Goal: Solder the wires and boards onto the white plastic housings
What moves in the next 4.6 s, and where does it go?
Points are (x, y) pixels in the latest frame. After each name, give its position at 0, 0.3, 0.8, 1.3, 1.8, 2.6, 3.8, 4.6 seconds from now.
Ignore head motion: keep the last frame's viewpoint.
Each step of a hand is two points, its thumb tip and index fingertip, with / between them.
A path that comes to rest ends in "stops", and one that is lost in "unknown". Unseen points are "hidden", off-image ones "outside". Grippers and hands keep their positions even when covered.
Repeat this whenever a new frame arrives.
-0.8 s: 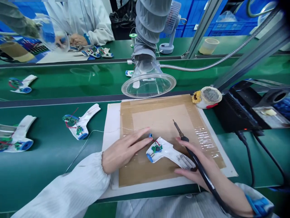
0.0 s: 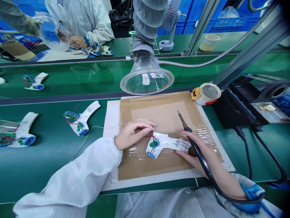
black soldering iron: (188, 132) (186, 130) (182, 125) (175, 121) (191, 124) (187, 142) (184, 140) (175, 128)
thin silver solder wire: (109, 127) (109, 127) (109, 127) (97, 127) (110, 119) (114, 125) (115, 125) (115, 121)
white housing with circuit boards: (162, 142) (160, 141) (158, 139) (152, 138) (151, 137) (154, 137) (154, 136) (156, 135)
left hand: (153, 130)/(155, 131) (155, 121)/(154, 126) (158, 124)/(159, 128) (133, 127)/(136, 125) (149, 125)/(150, 127) (151, 131)/(153, 133) (151, 127)/(152, 128) (156, 132)/(159, 133)
right hand: (178, 147)/(179, 132) (176, 147)/(177, 130) (171, 142)/(173, 125) (166, 139)/(168, 122) (193, 129)/(187, 121) (189, 140)/(182, 140) (187, 138)/(180, 138) (170, 137)/(165, 127)

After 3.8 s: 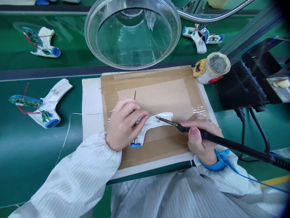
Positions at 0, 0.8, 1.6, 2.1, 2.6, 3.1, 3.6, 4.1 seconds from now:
black soldering iron: (185, 128) (172, 112) (186, 114) (184, 128) (173, 111) (172, 111) (184, 127) (185, 126)
thin silver solder wire: (92, 114) (87, 109) stops
left hand: (143, 113)/(144, 114) (150, 120)/(153, 120) (148, 118)/(150, 121) stops
right hand: (189, 126)/(179, 126) (166, 123)/(161, 113) (181, 123)/(179, 111) (187, 126)/(178, 124) (168, 121)/(164, 110) (167, 122)/(162, 111) (189, 126)/(178, 125) (193, 124)/(181, 123)

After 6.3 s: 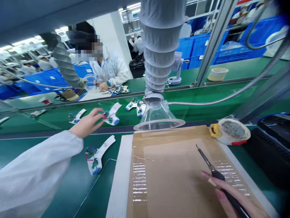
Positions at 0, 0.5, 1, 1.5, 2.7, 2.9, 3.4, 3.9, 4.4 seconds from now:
black soldering iron: (218, 177) (218, 177) (220, 176) (217, 184) (230, 200) (225, 187) (200, 176) (214, 181) (218, 184)
thin silver solder wire: (119, 160) (119, 160) (119, 160) (119, 160) (124, 165) (119, 163) (118, 166) (120, 174) (120, 174)
white housing with circuit boards: hidden hidden hidden (167, 199) (166, 188) (166, 188) (164, 189) (161, 198) (159, 202)
white housing with circuit boards: (111, 115) (104, 125) (95, 137) stops
right hand: (215, 191)/(207, 179) (213, 189)/(206, 176) (216, 186)/(207, 176) (202, 210)/(204, 180) (241, 201)/(227, 191) (225, 195)/(218, 181) (189, 192)/(189, 172) (198, 211)/(207, 180) outside/(215, 189)

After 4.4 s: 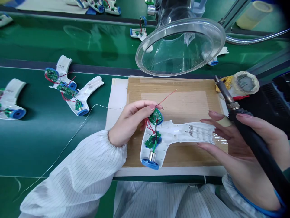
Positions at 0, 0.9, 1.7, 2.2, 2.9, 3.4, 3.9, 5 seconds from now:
black soldering iron: (239, 116) (238, 116) (201, 113) (201, 100) (224, 104) (235, 105) (235, 102) (243, 98)
white housing with circuit boards: (167, 133) (167, 132) (166, 127) (176, 135) (180, 128) (186, 126) (189, 122) (197, 142)
left hand: (161, 106)/(163, 109) (156, 105)/(160, 106) (161, 124)/(157, 125) (172, 135)/(175, 140) (171, 136)/(175, 136) (181, 133)/(181, 134) (180, 131)/(187, 133) (182, 132)/(187, 135)
right hand: (197, 145)/(241, 119) (194, 144)/(231, 116) (181, 133)/(192, 111) (179, 124)/(191, 99) (185, 130)/(224, 101) (192, 126)/(242, 102) (196, 122)/(240, 95) (195, 140)/(241, 91)

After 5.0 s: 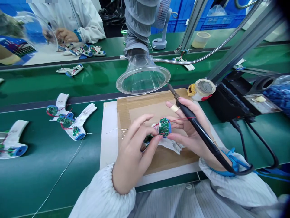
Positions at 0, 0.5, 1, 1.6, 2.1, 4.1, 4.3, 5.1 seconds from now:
black soldering iron: (182, 105) (176, 106) (175, 106) (190, 102) (195, 101) hidden hidden (202, 109)
white housing with circuit boards: (161, 139) (169, 151) (169, 152) (163, 132) (164, 135) outside outside outside
white housing with circuit boards: hidden hidden hidden hidden hidden (31, 80) (31, 80) (110, 73)
left hand: (156, 136)/(159, 137) (162, 138)/(164, 135) (162, 138)/(165, 136) (159, 138)/(165, 135) (162, 137)/(165, 142) (27, 147)/(20, 138) (48, 129)/(45, 120) (110, 72)/(104, 74)
right hand: (165, 139)/(180, 101) (171, 144)/(177, 101) (171, 144)/(177, 101) (173, 143)/(192, 101) (175, 142)/(199, 101) unknown

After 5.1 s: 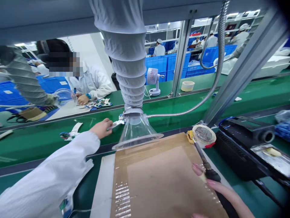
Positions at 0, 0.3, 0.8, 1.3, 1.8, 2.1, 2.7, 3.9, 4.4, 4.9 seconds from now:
black soldering iron: (212, 176) (213, 189) (198, 202) (193, 186) (181, 181) (183, 177) outside (195, 215) (192, 212) (179, 186)
thin silver solder wire: (97, 206) hidden hidden hidden hidden (113, 192) (100, 205) (101, 203) (102, 203) (99, 203)
white housing with circuit boards: (116, 124) (99, 181) (160, 212) (161, 215) outside outside outside outside outside outside
left hand: (115, 126)/(110, 127) (112, 188)/(116, 184) (120, 213)/(122, 204) (125, 193)/(129, 194) (144, 171)/(148, 174) (122, 194)/(125, 196) (145, 211)/(148, 215) (147, 203)/(149, 206) (145, 203)/(148, 205) (143, 204)/(149, 201)
right hand: (188, 194)/(192, 169) outside/(204, 195) outside/(186, 203) (190, 214)/(181, 187) (180, 210)/(171, 184) (181, 200)/(177, 179) outside/(197, 214) (196, 214)/(190, 206) (191, 212)/(186, 204) (179, 201)/(171, 189)

